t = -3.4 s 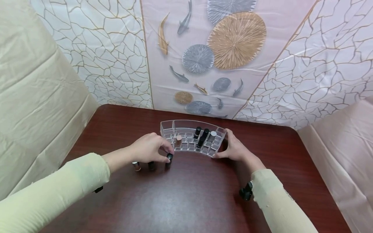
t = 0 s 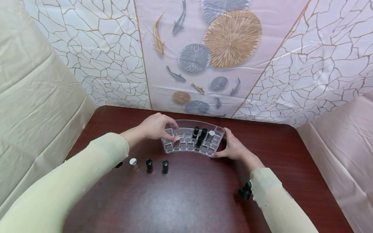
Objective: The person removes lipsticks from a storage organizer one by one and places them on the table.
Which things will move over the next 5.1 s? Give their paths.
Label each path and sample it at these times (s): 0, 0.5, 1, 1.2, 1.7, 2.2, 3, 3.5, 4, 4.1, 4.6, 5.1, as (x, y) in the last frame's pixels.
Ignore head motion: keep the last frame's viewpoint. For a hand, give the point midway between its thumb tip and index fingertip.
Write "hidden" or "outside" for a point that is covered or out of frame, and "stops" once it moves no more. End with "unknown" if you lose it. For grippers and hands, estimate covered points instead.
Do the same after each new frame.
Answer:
rose-gold square lipstick: (177, 141) (177, 141) (177, 141) (177, 141) (177, 141) (177, 139) (180, 146) (181, 158) (181, 165) (181, 166) (179, 169) (179, 169)
left hand: (181, 135) (181, 137) (181, 139) (182, 140) (182, 139) (183, 137) (185, 143) (186, 155) (186, 161) (185, 162) (185, 166) (184, 166)

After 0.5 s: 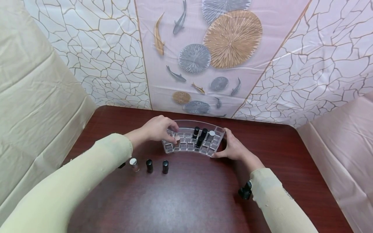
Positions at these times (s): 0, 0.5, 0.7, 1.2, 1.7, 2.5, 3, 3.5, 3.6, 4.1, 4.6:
rose-gold square lipstick: (177, 141) (177, 141) (178, 141) (177, 141) (177, 139) (180, 146) (181, 158) (181, 165) (181, 166) (179, 169) (179, 169)
left hand: (182, 137) (182, 140) (182, 140) (182, 139) (183, 137) (185, 143) (186, 155) (186, 161) (186, 162) (185, 166) (184, 167)

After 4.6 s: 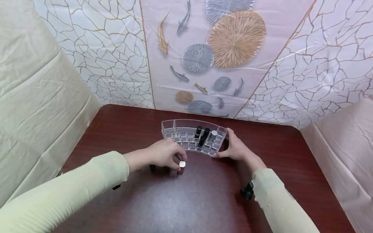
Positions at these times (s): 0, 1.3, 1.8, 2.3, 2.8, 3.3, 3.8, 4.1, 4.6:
left hand: (186, 165) (205, 132) (205, 126) (204, 126) (203, 129) (205, 129) stops

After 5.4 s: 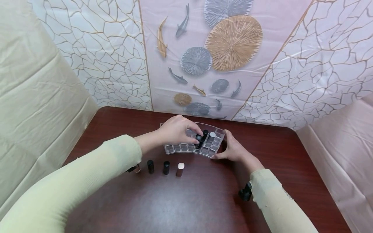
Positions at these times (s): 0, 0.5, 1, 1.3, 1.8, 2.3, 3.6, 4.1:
black lipstick with silver band: (198, 140) (200, 154) (199, 163) (199, 167) (198, 169) (196, 171) stops
left hand: (204, 139) (206, 155) (206, 163) (205, 166) (205, 169) (203, 169) (187, 140) (175, 130)

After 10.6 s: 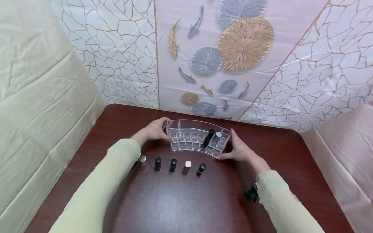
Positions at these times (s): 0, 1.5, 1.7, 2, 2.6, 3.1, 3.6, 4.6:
black lipstick tube: (210, 134) (210, 134) (210, 134) (210, 134) (212, 130) (215, 127) (216, 134) (217, 155)
right hand: (228, 141) (213, 129) (213, 130) (213, 130) (215, 124) (219, 121) (220, 128) (221, 149)

